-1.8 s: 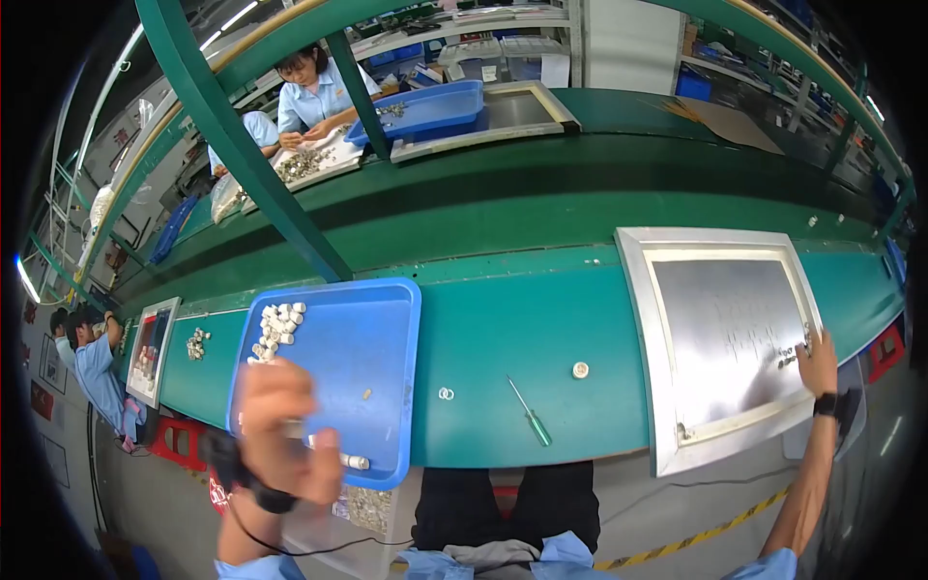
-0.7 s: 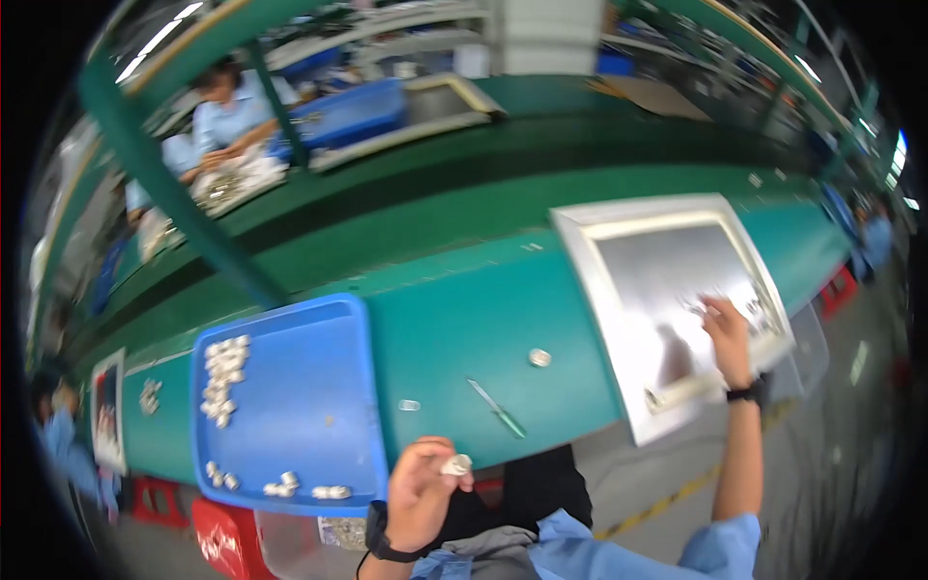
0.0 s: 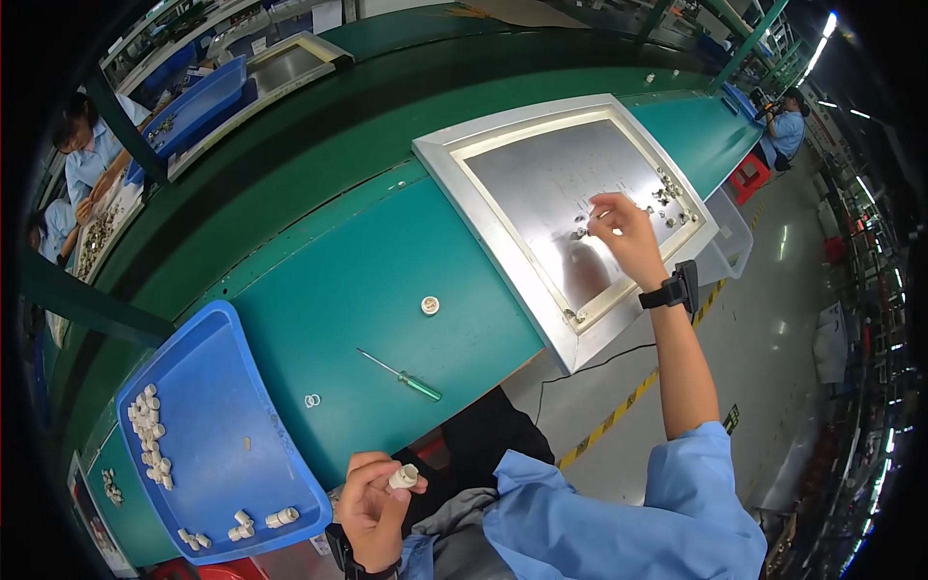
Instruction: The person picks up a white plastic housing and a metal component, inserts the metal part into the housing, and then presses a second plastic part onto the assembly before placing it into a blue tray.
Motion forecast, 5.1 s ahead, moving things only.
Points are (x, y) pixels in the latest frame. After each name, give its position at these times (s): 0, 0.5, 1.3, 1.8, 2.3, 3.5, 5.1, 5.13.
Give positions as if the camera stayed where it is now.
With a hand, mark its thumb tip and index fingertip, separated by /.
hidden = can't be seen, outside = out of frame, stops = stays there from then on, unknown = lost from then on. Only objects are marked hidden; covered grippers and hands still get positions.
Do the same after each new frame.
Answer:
white plastic housing: (405, 477) (420, 470) (416, 493) (411, 491) (409, 493) (399, 486) (441, 455) (430, 452)
metal component with white insert: (592, 219) (540, 305) (447, 473) (434, 484) (429, 479) (422, 480) hidden hidden
left hand: (405, 486)/(394, 463) (412, 475)/(405, 448) (417, 509)/(405, 475) (404, 510)/(400, 475) (399, 510)/(398, 475) (386, 497)/(389, 469) (415, 464)/(424, 441) (410, 462)/(420, 439)
right hand: (590, 227)/(590, 213) (543, 309)/(537, 287) (456, 483)/(437, 463) (444, 489)/(430, 469) (441, 480)/(430, 467) (437, 476)/(424, 468) (449, 447)/(437, 427) (445, 448)/(431, 428)

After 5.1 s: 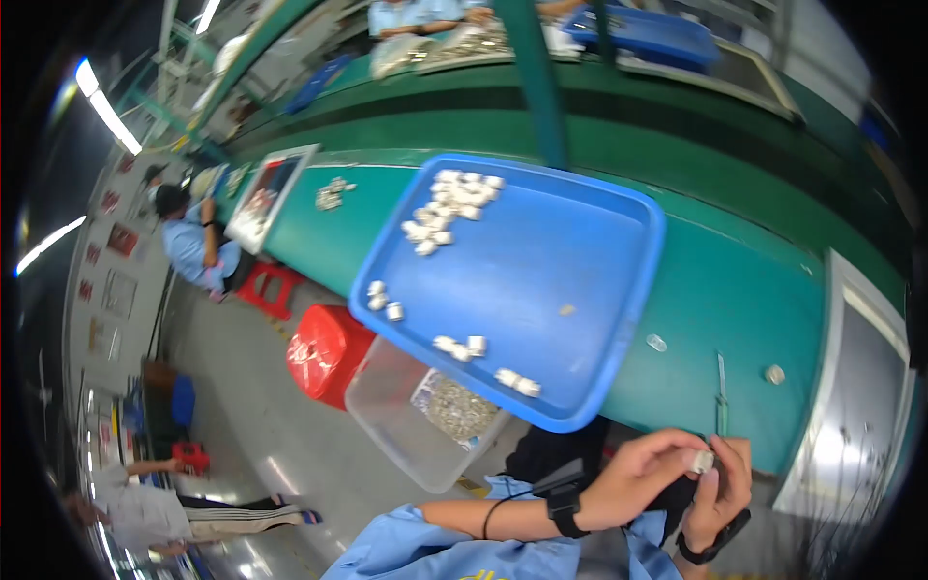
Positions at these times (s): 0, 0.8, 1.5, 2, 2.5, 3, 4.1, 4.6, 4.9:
white plastic housing: (700, 461) (660, 448) (672, 458) (670, 467) (671, 478) (678, 463) (673, 462) (689, 440) (706, 450)
left hand: (685, 455)/(701, 446) (652, 447)/(665, 432) (668, 454)/(679, 440) (665, 466)/(673, 448) (669, 481)/(676, 464) (674, 463)/(679, 455) (669, 463)/(681, 474) (686, 437)/(698, 445) (698, 447)/(705, 452)
right hand: (711, 468)/(713, 446) (702, 461)/(699, 439) (689, 470)/(702, 452) (684, 479)/(702, 463) (682, 491)/(697, 479) (677, 469)/(701, 448) (675, 475)/(693, 454) (693, 462)/(707, 446) (711, 470)/(727, 453)

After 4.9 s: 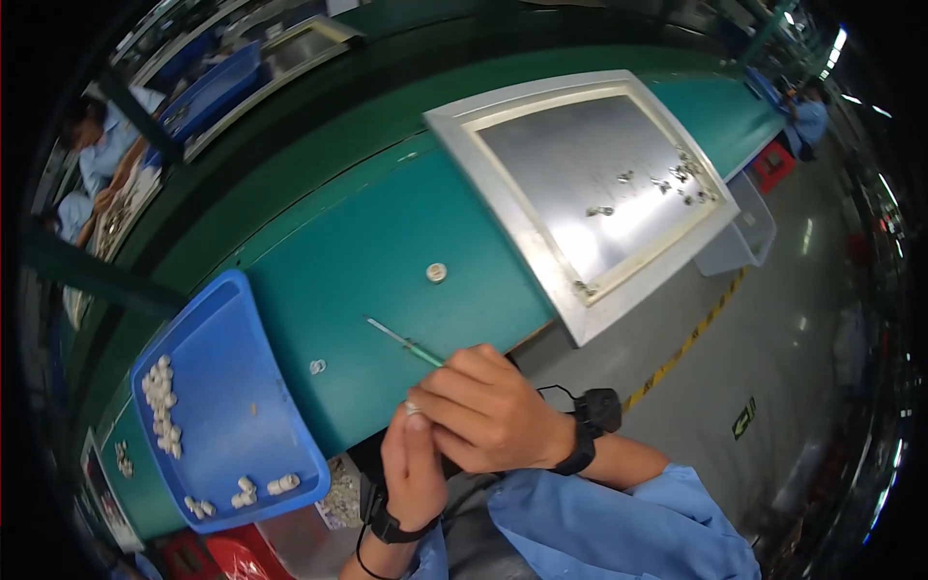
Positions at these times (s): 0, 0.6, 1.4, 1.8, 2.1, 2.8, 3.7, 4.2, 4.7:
white plastic housing: (413, 412) (404, 435) (430, 420) (422, 418) (422, 417) (424, 420) (262, 172) (241, 180) (241, 180)
metal component with white insert: (411, 426) (414, 426) (430, 421) (425, 420) (426, 420) hidden hidden hidden hidden
left hand: (407, 414)/(434, 402) (403, 438)/(437, 426) (429, 431)/(457, 429) (420, 427)/(448, 426) (422, 427)/(448, 428) (419, 431)/(442, 428) (266, 182)/(258, 180) (264, 225)/(244, 204) (180, 401)/(170, 396)
right hand: (435, 422)/(422, 403) (428, 438)/(412, 417) (448, 439)/(439, 411) (439, 435)/(432, 409) (439, 436)/(433, 410) (435, 437)/(431, 416) (650, 231)/(661, 205) (626, 195)/(626, 171) (629, 188)/(624, 176)

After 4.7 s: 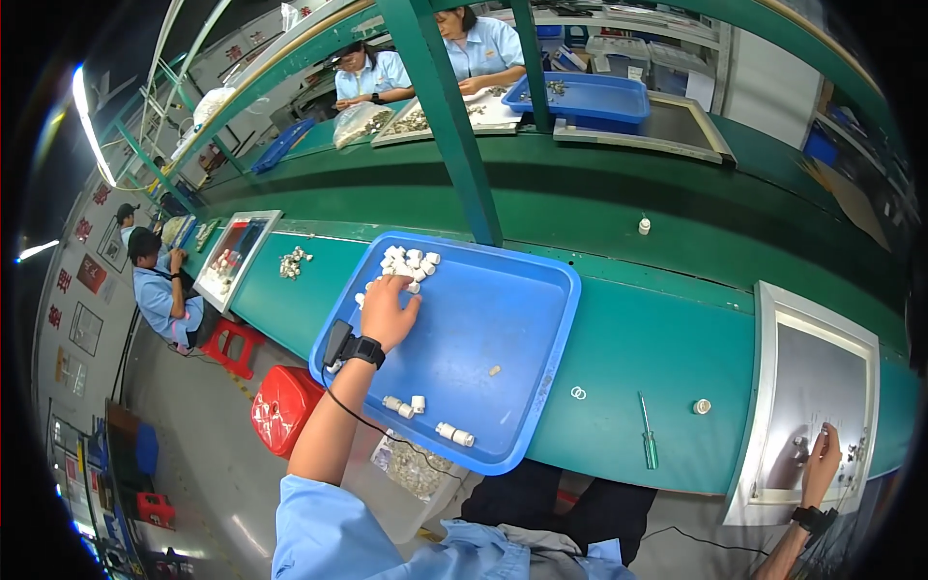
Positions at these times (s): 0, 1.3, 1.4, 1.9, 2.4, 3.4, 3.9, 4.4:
white plastic housing: hidden (477, 310) (497, 348) (646, 498) (640, 502) (633, 514) stops
metal component with white insert: hidden (748, 466) (708, 459) (666, 508) (674, 516) (648, 516) (652, 528) (654, 526)
left hand: (417, 295)/(411, 282) (472, 322)/(476, 303) (494, 358)/(497, 338) (628, 513)/(649, 490) (626, 518)/(643, 495) (625, 525)/(641, 505) stops
right hand: (819, 441)/(822, 429) (738, 464)/(751, 452) (707, 470)/(722, 454) (662, 521)/(678, 497) (675, 521)/(681, 503) (653, 522)/(659, 502) (654, 528)/(662, 510) (652, 532)/(667, 514)

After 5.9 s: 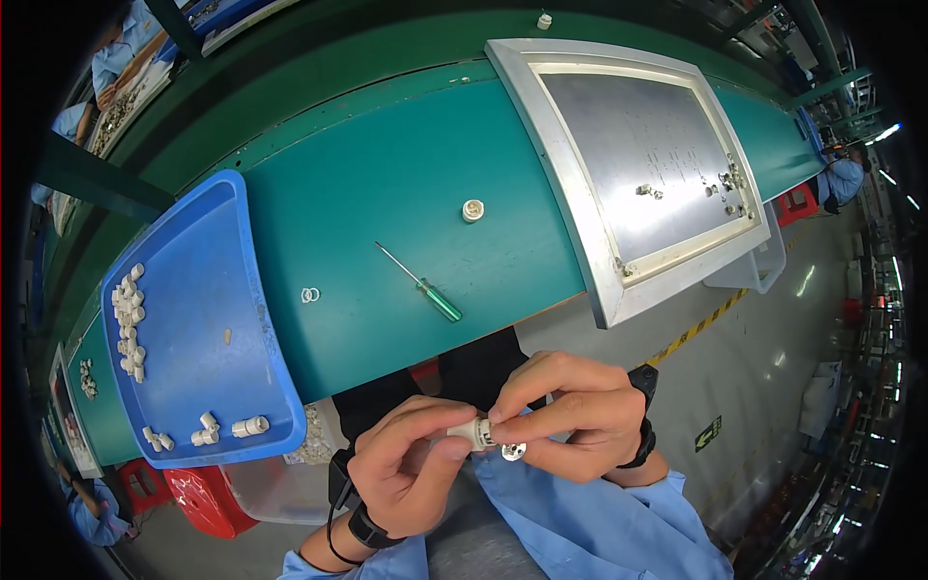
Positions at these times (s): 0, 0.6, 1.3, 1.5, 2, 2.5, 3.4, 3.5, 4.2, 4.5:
white plastic housing: (468, 434) (481, 432) (492, 445) (496, 444) (495, 437) (497, 425) (483, 417) (483, 416) (418, 387) (417, 386)
metal component with white insert: (489, 434) (495, 430) (502, 433) (509, 433) (509, 428) (501, 412) (484, 407) (483, 408) (417, 377) (415, 377)
left hand: (465, 439)/(466, 408) (467, 428)/(472, 405) (493, 460)/(491, 412) (503, 464)/(498, 417) (498, 451)/(492, 411) (510, 437)/(490, 400) (494, 424)/(503, 428) (493, 424)/(503, 427) (409, 389)/(440, 392) (408, 389)/(440, 392)
right hand: (515, 438)/(502, 435) (485, 452)/(493, 445) (504, 457)/(497, 413) (507, 456)/(502, 415) (508, 449)/(514, 418) (504, 426)/(501, 391) (496, 420)/(496, 398) (495, 419)/(496, 397) (428, 396)/(425, 362) (430, 396)/(428, 364)

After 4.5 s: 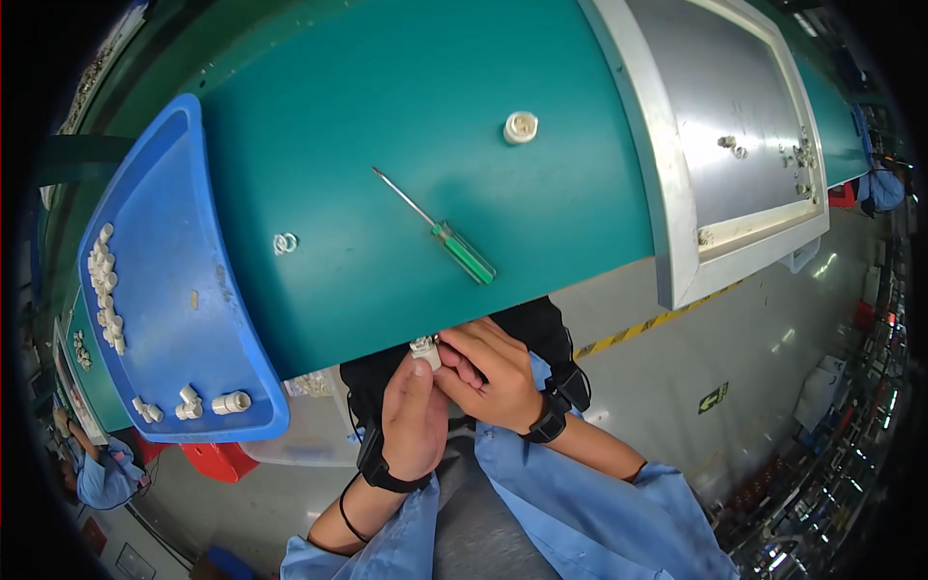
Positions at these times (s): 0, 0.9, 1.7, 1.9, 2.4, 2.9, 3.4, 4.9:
white plastic housing: (425, 354) (421, 356) (421, 361) (420, 359) (430, 357) (433, 357) (432, 349) (559, 511)
metal component with white insert: (423, 342) (417, 347) (421, 348) (421, 348) (424, 348) (429, 349) (428, 339) (563, 503)
left hand: (414, 361)/(454, 362) (421, 358)/(448, 356) (417, 363)/(438, 350) (416, 362)/(439, 349) (412, 358)/(459, 363) (419, 363)/(462, 357) (416, 350)/(458, 349) (557, 527)/(569, 492)
right hand: (441, 362)/(440, 326) (431, 366)/(427, 329) (431, 367)/(425, 333) (429, 369)/(424, 334) (435, 362)/(438, 329) (453, 346)/(444, 329) (446, 356)/(441, 321) (555, 493)/(585, 500)

